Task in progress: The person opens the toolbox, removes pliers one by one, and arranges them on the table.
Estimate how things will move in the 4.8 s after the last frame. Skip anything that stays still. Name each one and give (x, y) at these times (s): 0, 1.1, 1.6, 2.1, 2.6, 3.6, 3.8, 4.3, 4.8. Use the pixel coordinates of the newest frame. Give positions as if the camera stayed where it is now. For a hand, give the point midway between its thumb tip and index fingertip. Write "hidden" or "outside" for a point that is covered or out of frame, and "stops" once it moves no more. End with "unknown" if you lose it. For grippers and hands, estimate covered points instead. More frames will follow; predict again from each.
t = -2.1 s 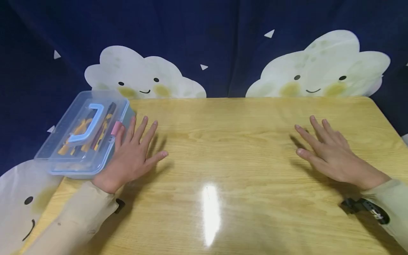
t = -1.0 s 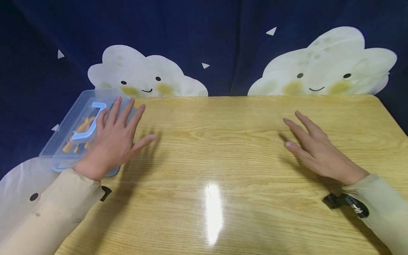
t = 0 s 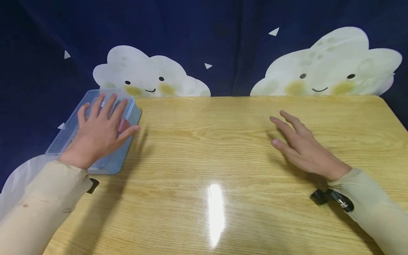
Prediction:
blue toolbox with clear lid: (94, 132) (94, 132) (94, 132) (94, 132) (95, 130) (99, 130) (101, 130) (105, 130) (109, 129)
left hand: (134, 113) (103, 108) (90, 107) (84, 109) (78, 115) (84, 117) (85, 117) (89, 117) (95, 119)
right hand: (273, 130) (248, 129) (235, 127) (223, 129) (199, 130) (158, 125) (150, 125) (137, 123) (132, 120)

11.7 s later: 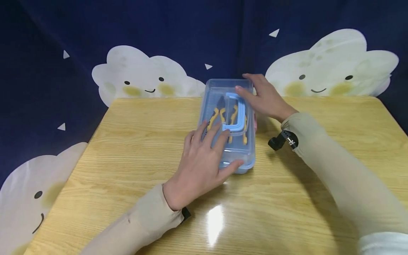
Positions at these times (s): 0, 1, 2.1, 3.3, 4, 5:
blue toolbox with clear lid: (228, 125) (231, 126) (240, 135) (237, 143) stops
left hand: (236, 146) (215, 142) (191, 126) (191, 133) (195, 138) (189, 137)
right hand: (241, 82) (257, 91) (299, 137) (294, 141) (293, 142) (309, 146)

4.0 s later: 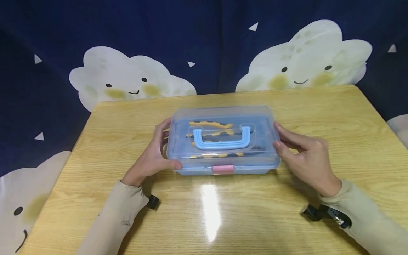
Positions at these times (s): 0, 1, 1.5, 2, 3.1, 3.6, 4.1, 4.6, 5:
left hand: (180, 138) (174, 137) (173, 120) (187, 123) (178, 137) stops
right hand: (277, 135) (291, 138) (265, 167) (255, 169) (242, 185) (238, 189) (231, 188) (230, 182) (231, 180)

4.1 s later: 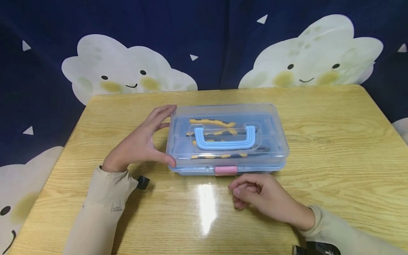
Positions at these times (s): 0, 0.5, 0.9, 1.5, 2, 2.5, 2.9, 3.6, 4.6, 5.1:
right hand: (234, 191) (232, 184) (233, 181) (235, 174) (229, 171) unknown

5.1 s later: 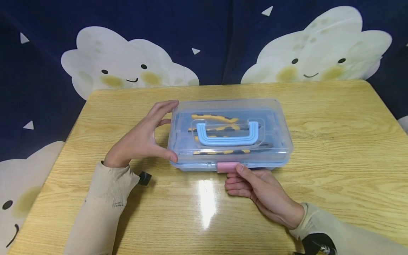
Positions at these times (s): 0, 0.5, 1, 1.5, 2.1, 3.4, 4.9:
right hand: (232, 171) (232, 173) (232, 174) (229, 181) (229, 181) (229, 185) (230, 199)

